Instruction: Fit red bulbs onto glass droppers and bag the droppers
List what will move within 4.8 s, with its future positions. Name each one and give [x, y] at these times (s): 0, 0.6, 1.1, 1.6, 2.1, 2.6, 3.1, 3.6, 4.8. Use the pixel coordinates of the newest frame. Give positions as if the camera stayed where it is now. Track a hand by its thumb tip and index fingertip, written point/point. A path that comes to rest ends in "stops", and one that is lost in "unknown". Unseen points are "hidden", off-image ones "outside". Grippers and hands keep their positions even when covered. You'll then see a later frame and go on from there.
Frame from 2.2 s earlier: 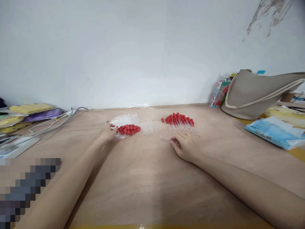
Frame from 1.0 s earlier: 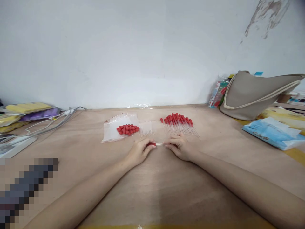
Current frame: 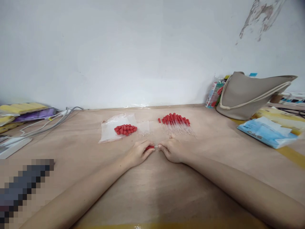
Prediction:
red rubber bulb: [151, 148] [162, 118] [162, 119] hidden hidden hidden hidden hidden hidden
clear glass dropper tube: [159, 147] [165, 127] hidden hidden hidden hidden hidden hidden hidden
red rubber bulb: hidden hidden hidden hidden [117, 129] [119, 127] [149, 141] [149, 142] [150, 147]
clear glass dropper tube: hidden hidden hidden hidden [158, 128] [163, 137] [165, 137] [163, 141] [161, 146]
left hand: [154, 149]/[154, 148] [150, 147]/[150, 146] [150, 148]/[150, 147] [150, 148]/[151, 147] [115, 124]/[116, 125] [118, 126]/[118, 128] [145, 142]/[147, 141] [152, 143]/[154, 143] [155, 149]/[156, 149]
right hand: [160, 146]/[161, 152] [164, 123]/[166, 128] [161, 122]/[165, 125] [154, 127]/[155, 128] [159, 130]/[161, 131] [166, 140]/[164, 140] [169, 140]/[167, 141] [167, 142]/[166, 143] [164, 145]/[164, 148]

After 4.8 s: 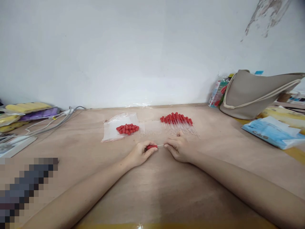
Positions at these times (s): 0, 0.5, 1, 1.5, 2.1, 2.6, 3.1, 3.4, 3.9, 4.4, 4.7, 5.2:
red rubber bulb: [152, 147] [152, 146] [167, 119] [164, 118] hidden hidden hidden hidden hidden hidden hidden hidden
clear glass dropper tube: [163, 146] [162, 146] [171, 128] hidden hidden hidden hidden hidden hidden hidden hidden hidden
red rubber bulb: hidden hidden hidden hidden [117, 129] [117, 129] [114, 120] [151, 140] [152, 140] [154, 143] [155, 147] [154, 149]
clear glass dropper tube: hidden hidden hidden hidden hidden [167, 132] [169, 135] [169, 139] [165, 142] [165, 144] [165, 145] [164, 149]
left hand: [157, 149]/[157, 149] [156, 148]/[157, 147] [153, 146]/[155, 142] [153, 147]/[154, 144] [154, 147]/[155, 145] [116, 125]/[116, 126] [115, 122]/[115, 122] [148, 140]/[151, 137] [155, 142]/[157, 142] [156, 145]/[158, 145] [158, 148]/[160, 149] [158, 150]/[159, 150]
right hand: [166, 145]/[166, 148] [163, 146]/[166, 152] [171, 121]/[173, 127] [164, 122]/[166, 125] [160, 126]/[161, 127] [170, 135]/[169, 134] [172, 138]/[169, 137] [172, 140]/[171, 141] [169, 144]/[167, 145] [167, 146]/[165, 147] [168, 145]/[166, 147] [164, 148]/[167, 152]

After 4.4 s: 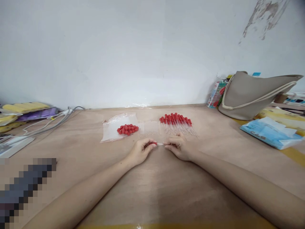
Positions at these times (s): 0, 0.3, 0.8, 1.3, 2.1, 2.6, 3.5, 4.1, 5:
red rubber bulb: [153, 144] [154, 147] [154, 150] [162, 120] hidden hidden hidden hidden hidden
clear glass dropper tube: [164, 144] [165, 146] [163, 149] [167, 128] hidden hidden hidden hidden hidden
red rubber bulb: hidden hidden hidden hidden hidden hidden [118, 130] [119, 130] [143, 130]
clear glass dropper tube: hidden hidden hidden hidden hidden hidden [165, 124] [171, 136] [170, 136]
left hand: [156, 145]/[157, 145] [157, 149]/[159, 149] [157, 151]/[158, 150] [151, 146]/[151, 140] [151, 146]/[152, 145] [151, 146]/[152, 145] [150, 144]/[151, 142] [120, 129]/[120, 130] [144, 133]/[144, 129]
right hand: [166, 146]/[165, 147] [168, 146]/[165, 148] [164, 148]/[166, 153] [166, 126]/[168, 131] [159, 125]/[161, 127] [162, 127]/[161, 128] [163, 120]/[165, 126] [174, 138]/[170, 137] [173, 139]/[169, 137]

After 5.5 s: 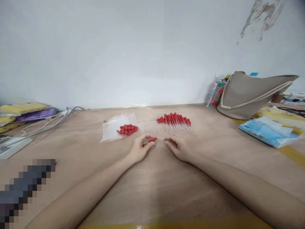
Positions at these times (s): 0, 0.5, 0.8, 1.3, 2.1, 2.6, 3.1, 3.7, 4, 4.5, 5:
red rubber bulb: [153, 140] [153, 145] [153, 147] [152, 147] [162, 118] [163, 117] hidden hidden hidden hidden hidden
clear glass dropper tube: [164, 140] [165, 145] [163, 146] [162, 147] hidden hidden hidden hidden hidden hidden hidden
red rubber bulb: hidden hidden hidden hidden hidden hidden [119, 131] [119, 131] [119, 132] [120, 133] [113, 124]
left hand: [155, 143]/[153, 138] [157, 147]/[158, 147] [157, 148]/[158, 148] [157, 149]/[158, 148] [152, 147]/[153, 145] [152, 147]/[153, 146] [152, 147]/[152, 146] [120, 125]/[118, 125] [122, 131]/[119, 132] [123, 130]/[119, 132] [117, 126]/[113, 121]
right hand: [167, 142]/[164, 141] [166, 146]/[163, 146] [167, 146]/[163, 147] [163, 148]/[164, 152] [164, 122]/[165, 125] [164, 122]/[165, 125] [163, 123]/[166, 126] [158, 125]/[160, 128] [160, 125]/[161, 128] [159, 128]/[159, 131] [167, 134]/[163, 131]

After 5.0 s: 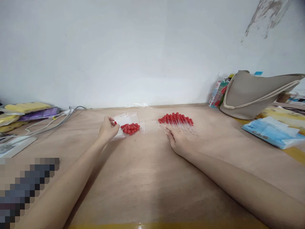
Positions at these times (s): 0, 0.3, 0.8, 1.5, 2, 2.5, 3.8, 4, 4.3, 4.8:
red rubber bulb: [115, 123] [149, 138] [154, 143] [154, 149] [155, 150] [160, 127] hidden hidden hidden hidden
clear glass dropper tube: [167, 129] [171, 137] [165, 144] [165, 147] [164, 150] [167, 135] hidden hidden hidden hidden
red rubber bulb: hidden hidden hidden hidden hidden hidden [122, 126] [120, 119] [153, 140] [155, 142]
clear glass dropper tube: hidden hidden hidden hidden hidden hidden hidden [158, 126] [170, 132] [168, 144]
left hand: [119, 126]/[115, 120] [151, 140]/[152, 139] [157, 144]/[158, 145] [159, 149]/[159, 150] [158, 151]/[160, 151] [142, 131]/[143, 128] [121, 128]/[121, 125] [121, 122]/[120, 116] [148, 143]/[156, 139] [158, 144]/[159, 144]
right hand: [169, 134]/[165, 130] [176, 140]/[173, 140] [168, 145]/[168, 147] [168, 147]/[166, 148] [164, 148]/[167, 153] [167, 136]/[169, 141] [157, 128]/[157, 128] [158, 122]/[160, 124] [172, 135]/[168, 131] [171, 145]/[169, 145]

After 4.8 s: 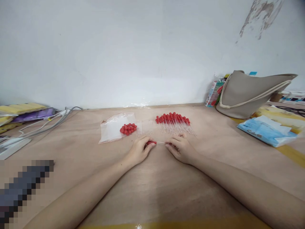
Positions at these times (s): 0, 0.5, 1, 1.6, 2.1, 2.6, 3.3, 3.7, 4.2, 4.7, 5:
red rubber bulb: [152, 142] [153, 144] [152, 145] [152, 143] [153, 149] [161, 124] [158, 118] hidden hidden hidden hidden
clear glass dropper tube: [164, 144] [164, 145] [163, 145] [162, 143] [163, 149] [168, 135] hidden hidden hidden hidden hidden
red rubber bulb: hidden hidden hidden hidden hidden hidden hidden hidden [120, 129] [146, 135] [150, 144]
clear glass dropper tube: hidden hidden hidden hidden hidden hidden hidden hidden [158, 128] [169, 136] [168, 141]
left hand: [155, 144]/[156, 144] [155, 146]/[157, 145] [155, 147]/[156, 145] [155, 145]/[155, 143] [157, 151]/[158, 148] [151, 146]/[150, 134] [151, 146]/[153, 144] [128, 126]/[124, 125] [125, 125]/[124, 130] [142, 138]/[146, 136] [152, 146]/[154, 143]
right hand: [168, 145]/[166, 145] [167, 146]/[164, 147] [165, 145]/[164, 148] [165, 144]/[163, 147] [164, 148]/[164, 152] [166, 131]/[169, 138] [155, 122]/[158, 125] [154, 126]/[155, 128] [159, 126]/[160, 129] [174, 141]/[168, 137] [171, 143]/[170, 144]

